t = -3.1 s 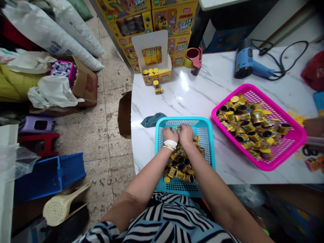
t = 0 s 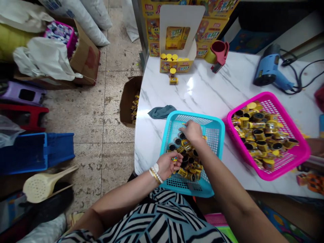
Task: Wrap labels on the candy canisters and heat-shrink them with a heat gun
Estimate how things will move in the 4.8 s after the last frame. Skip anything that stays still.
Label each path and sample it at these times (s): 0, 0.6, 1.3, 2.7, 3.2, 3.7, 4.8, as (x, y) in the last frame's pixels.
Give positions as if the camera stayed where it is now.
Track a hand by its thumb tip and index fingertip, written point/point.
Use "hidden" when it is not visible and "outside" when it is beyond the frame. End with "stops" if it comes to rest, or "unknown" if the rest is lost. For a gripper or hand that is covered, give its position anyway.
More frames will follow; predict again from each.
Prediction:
handful of small colorful candies: (175, 159) (178, 134) (180, 133) (173, 132) (171, 135) (167, 141) (230, 193)
left hand: (179, 154)/(181, 157) (178, 127)/(182, 129) (181, 127)/(184, 128) (176, 124)/(180, 126) (173, 126)/(177, 129) (169, 132)/(172, 136) (203, 199)/(219, 194)
right hand: (182, 126)/(185, 125) (186, 125)/(185, 127) (190, 129)/(186, 129) (188, 136)/(183, 134) (181, 141)/(179, 141) (175, 140)/(177, 140) (235, 184)/(230, 186)

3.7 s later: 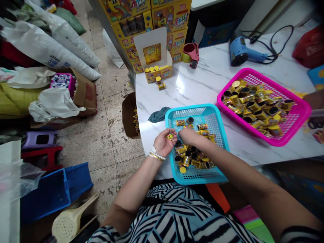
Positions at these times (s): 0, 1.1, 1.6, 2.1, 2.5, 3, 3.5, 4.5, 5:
handful of small colorful candies: (170, 137) (248, 169) hidden hidden hidden (233, 185) (244, 194) hidden hidden
left hand: (170, 129)/(174, 131) (222, 181)/(236, 172) (209, 145)/(214, 140) (194, 148)/(194, 144) (200, 161)/(206, 152) (200, 164)/(203, 159) (213, 147)/(210, 147) (200, 153)/(199, 152) (199, 151)/(197, 151)
right hand: (180, 136)/(181, 136) (249, 159)/(245, 163) (252, 155)/(246, 154) unknown

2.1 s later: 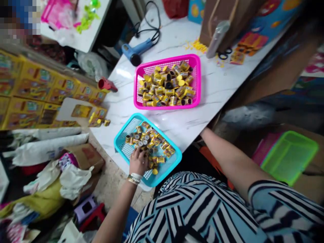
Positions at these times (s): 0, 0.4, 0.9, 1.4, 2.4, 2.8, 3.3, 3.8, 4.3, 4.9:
handful of small colorful candies: hidden hidden (206, 154) (190, 168) hidden hidden hidden (145, 177) stops
left hand: (147, 157)/(147, 152) (154, 163)/(153, 154) (161, 163)/(162, 156) (142, 154)/(147, 152) (151, 157)/(149, 158) (148, 158)/(146, 159) (153, 169)/(156, 164) (147, 170)/(146, 171) (147, 172)/(145, 176) (147, 172)/(146, 175)

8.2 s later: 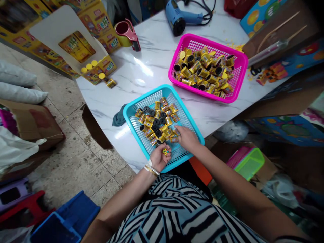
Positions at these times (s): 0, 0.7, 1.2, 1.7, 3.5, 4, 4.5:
left hand: (166, 145)/(168, 148) (166, 144)/(167, 148) (165, 146)/(166, 150) (167, 146)/(167, 151) (219, 158)/(227, 135) (274, 170)/(287, 151) (177, 146)/(175, 137)
right hand: (181, 135)/(175, 129) (182, 127)/(179, 126) (176, 132)/(175, 130) (179, 128)/(177, 129) (220, 126)/(202, 126) (235, 136)/(229, 131) (217, 123)/(214, 124)

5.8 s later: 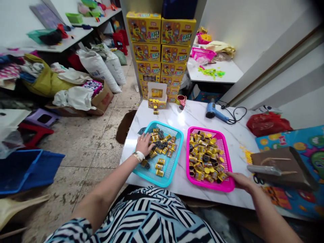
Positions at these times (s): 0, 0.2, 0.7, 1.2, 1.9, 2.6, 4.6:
pink plastic basket of canisters: (209, 159) (208, 158) (215, 166) (215, 178) (194, 179) (163, 159) (188, 163)
left hand: (154, 145)/(152, 135) (169, 159)/(167, 147) (166, 146)/(166, 137) (176, 150)/(173, 138) (161, 140)/(161, 134) (152, 145)/(157, 138) (163, 163)/(163, 148)
right hand: (224, 168)/(225, 169) (219, 170)/(218, 170) (234, 184)/(232, 180) (234, 203)/(233, 196) (211, 210)/(215, 206) (177, 177)/(197, 174) (202, 184)/(216, 175)

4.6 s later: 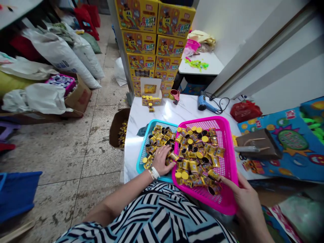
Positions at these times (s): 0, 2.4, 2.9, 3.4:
pink plastic basket of canisters: (205, 161) (202, 145) stops
pair of yellow candy canisters: (151, 107) (149, 106) (153, 116) hidden
left hand: (175, 163)/(172, 147) (154, 105)/(150, 104) (155, 113)/(154, 114) (167, 125)/(163, 128)

